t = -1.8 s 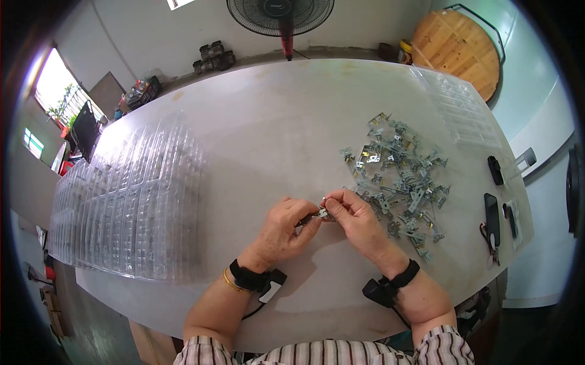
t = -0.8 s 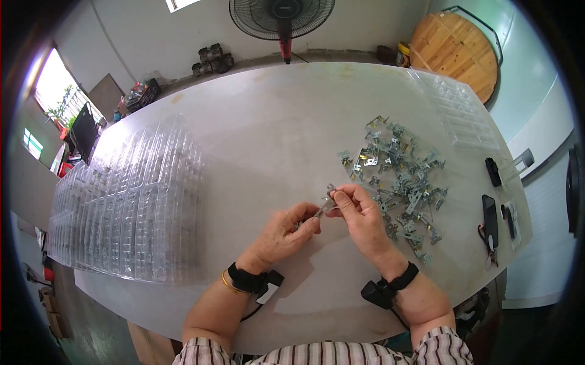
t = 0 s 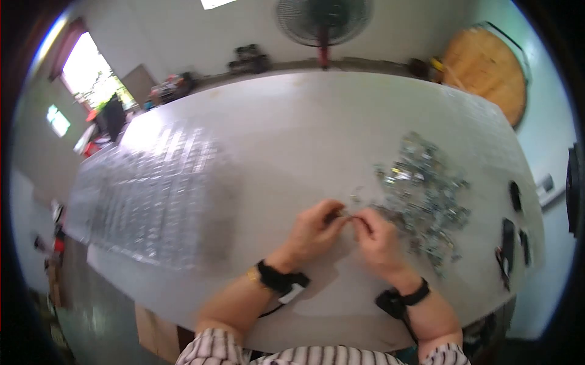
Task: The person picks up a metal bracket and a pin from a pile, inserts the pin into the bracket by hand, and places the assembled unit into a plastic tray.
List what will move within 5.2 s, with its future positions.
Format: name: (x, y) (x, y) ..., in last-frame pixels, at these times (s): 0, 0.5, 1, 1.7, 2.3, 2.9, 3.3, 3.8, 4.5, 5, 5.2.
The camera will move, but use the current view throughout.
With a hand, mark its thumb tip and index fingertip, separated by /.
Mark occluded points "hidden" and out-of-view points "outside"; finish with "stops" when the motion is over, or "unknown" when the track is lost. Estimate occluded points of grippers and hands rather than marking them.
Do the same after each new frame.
thin metal pin: hidden (350, 213) (350, 214) (349, 215) (347, 217) (339, 230) (320, 282) (319, 288) (322, 294) (331, 289) (331, 277)
metal bracket with brass fitting: (346, 210) (339, 206) (327, 196) (134, 157) (142, 157) hidden hidden hidden hidden hidden hidden
metal bracket with brass fitting: hidden hidden hidden hidden hidden hidden hidden (389, 202) (346, 229) stops
left hand: (344, 220)/(340, 209) (331, 213)/(330, 207) (321, 204)/(316, 206) (129, 155)/(128, 163) (132, 159)/(134, 161) (168, 131)/(164, 127) (389, 186)/(384, 178) (380, 200)/(379, 195) (332, 224)/(322, 221) (345, 238)/(339, 230) (342, 238)/(333, 232)
right hand: (355, 219)/(358, 219) (356, 217)/(353, 223) (355, 217)/(355, 224) (354, 219)/(354, 225) (352, 221)/(353, 227) (350, 231)/(347, 234) (329, 279)/(329, 283) (329, 286)/(331, 288) (330, 293)/(328, 294) (337, 288)/(334, 292) (340, 274)/(337, 282)

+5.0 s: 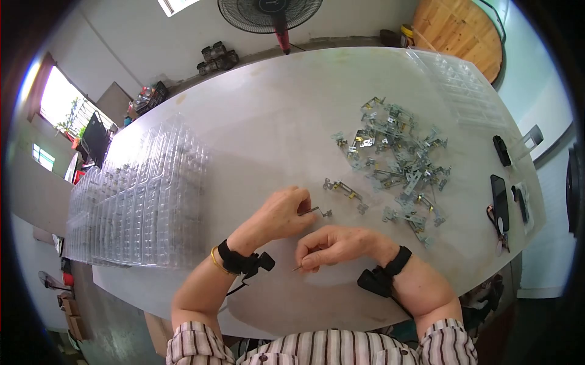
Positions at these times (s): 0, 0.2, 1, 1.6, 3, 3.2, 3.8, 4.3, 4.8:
thin metal pin: (299, 267) (295, 255) (308, 194) (307, 195) (310, 193) (309, 195) (305, 195) (310, 197) (312, 193)
metal bracket with brass fitting: (314, 210) (310, 207) (291, 192) (291, 193) (288, 193) (290, 193) (294, 199) (298, 219) (286, 208)
left hand: (311, 214)/(304, 207) (308, 214)/(299, 210) (288, 192)/(289, 192) (286, 192)/(288, 193) (285, 191)/(287, 193) (286, 192)/(287, 194) (292, 200)/(291, 199) (300, 219)/(300, 218) (277, 185)/(295, 199)
right hand: (303, 265)/(304, 270) (303, 251)/(303, 259) (315, 198)/(314, 205) (314, 201)/(315, 206) (316, 197)/(317, 202) (314, 201)/(314, 205) (313, 201)/(311, 204) (311, 205)/(312, 212) (311, 207)/(312, 204)

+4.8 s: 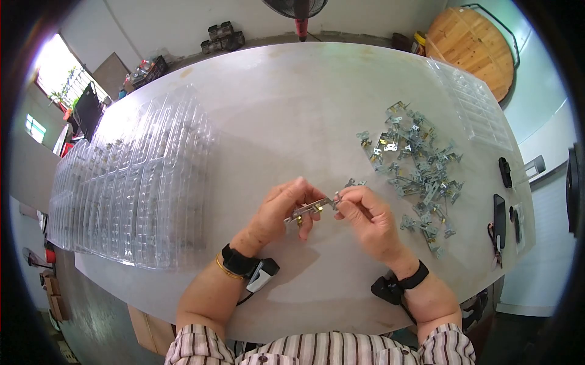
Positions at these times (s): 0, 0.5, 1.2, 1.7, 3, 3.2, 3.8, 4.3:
metal bracket with brass fitting: (312, 208) (313, 185) (317, 196) (317, 196) (326, 217) (316, 198) (317, 199) (320, 204)
left hand: (306, 183)/(322, 199) (303, 184)/(318, 176) (317, 197)/(319, 204) (318, 196)/(317, 205) (328, 221)/(325, 220) (315, 198)/(319, 207) (315, 198)/(316, 207) (321, 207)/(321, 213)
right hand: (340, 210)/(340, 207) (348, 197)/(341, 199) (338, 208)/(339, 210) (338, 209)/(341, 211) (344, 204)/(347, 204) (355, 195)/(355, 199) (343, 203)/(343, 205) (343, 205)/(342, 207)

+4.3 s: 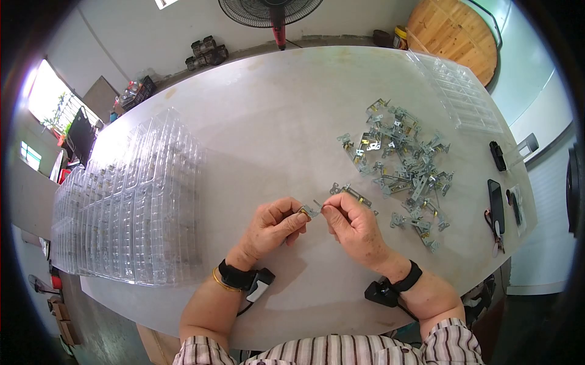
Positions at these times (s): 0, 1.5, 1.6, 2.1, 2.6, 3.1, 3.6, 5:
metal bracket with brass fitting: (304, 212) (321, 212) (316, 205) (312, 200) (305, 192) (298, 191) (287, 184) (98, 230)
left hand: (305, 214)/(306, 220) (316, 227)/(318, 219) (316, 223)/(318, 213) (314, 218)/(310, 201) (302, 205)/(297, 192) (296, 205)/(292, 196) (286, 196)/(279, 194) (96, 235)/(98, 242)
right hand: (325, 210)/(326, 212) (333, 197)/(330, 198) (338, 194)/(337, 193) (328, 208)/(329, 205) (325, 214)/(327, 216) (321, 217)/(322, 223) (324, 213)/(326, 220) (324, 213)/(328, 220)

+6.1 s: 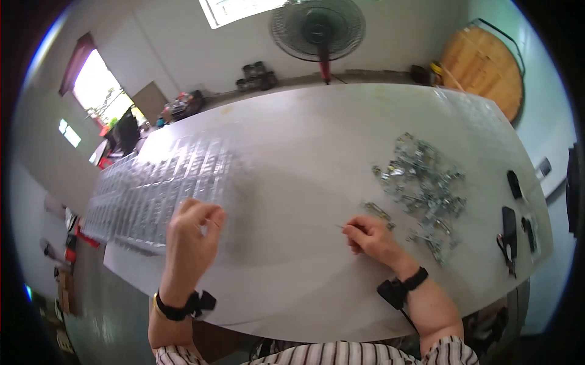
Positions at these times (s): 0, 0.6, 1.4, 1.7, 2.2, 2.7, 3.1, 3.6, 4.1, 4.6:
thin metal pin: (340, 226) (337, 277) (359, 207) stops
metal bracket with brass fitting: (379, 214) (378, 213) (342, 208) (337, 203) (338, 204) (341, 206) (342, 210) (348, 220) (337, 204) (339, 204)
left hand: (219, 212)/(216, 210) (375, 208)/(379, 196) (335, 208)/(338, 205) (329, 204)/(338, 199) (329, 206)/(340, 200) (330, 209)/(343, 198) (331, 211)/(345, 201) (336, 218)/(350, 208) (327, 205)/(339, 200) (329, 208)/(342, 201)
right hand: (350, 225)/(350, 231) (344, 273)/(343, 278) (365, 210)/(360, 218) (367, 207)/(361, 214) (365, 208)/(360, 215) (364, 208)/(360, 204) (363, 208)/(358, 208) stops

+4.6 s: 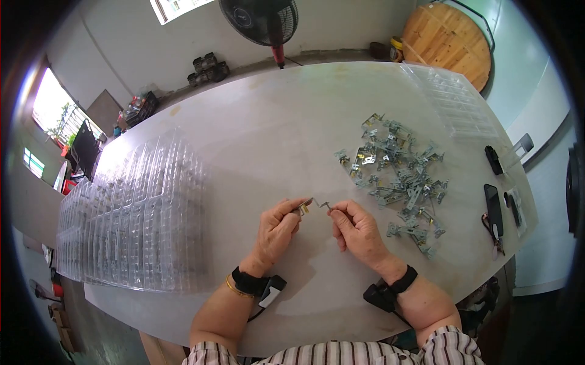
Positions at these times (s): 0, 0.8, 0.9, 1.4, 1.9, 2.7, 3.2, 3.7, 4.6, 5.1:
thin metal pin: (329, 207) (329, 210) (330, 211) (339, 202) (348, 192) (323, 214) (321, 216) (320, 216) (325, 210) (325, 212)
metal bracket with brass fitting: (306, 204) (311, 219) (313, 223) (308, 216) (322, 200) (308, 209) (308, 211) (313, 218) (310, 210) (310, 211)
left hand: (295, 215)/(309, 203) (300, 222)/(314, 215) (302, 224)/(317, 217) (299, 218)/(312, 211) (283, 197)/(306, 193) (301, 206)/(309, 217) (305, 209)/(306, 220) (313, 218)/(309, 221) (301, 205)/(309, 218) (302, 207)/(308, 219)
right hand: (334, 213)/(330, 216) (334, 216)/(326, 220) (333, 216)/(327, 221) (327, 226)/(327, 221) (350, 200)/(343, 201) (328, 219)/(325, 221) (327, 221)/(326, 221) (327, 223)/(324, 217) (331, 216)/(327, 218) (330, 217)/(327, 221)

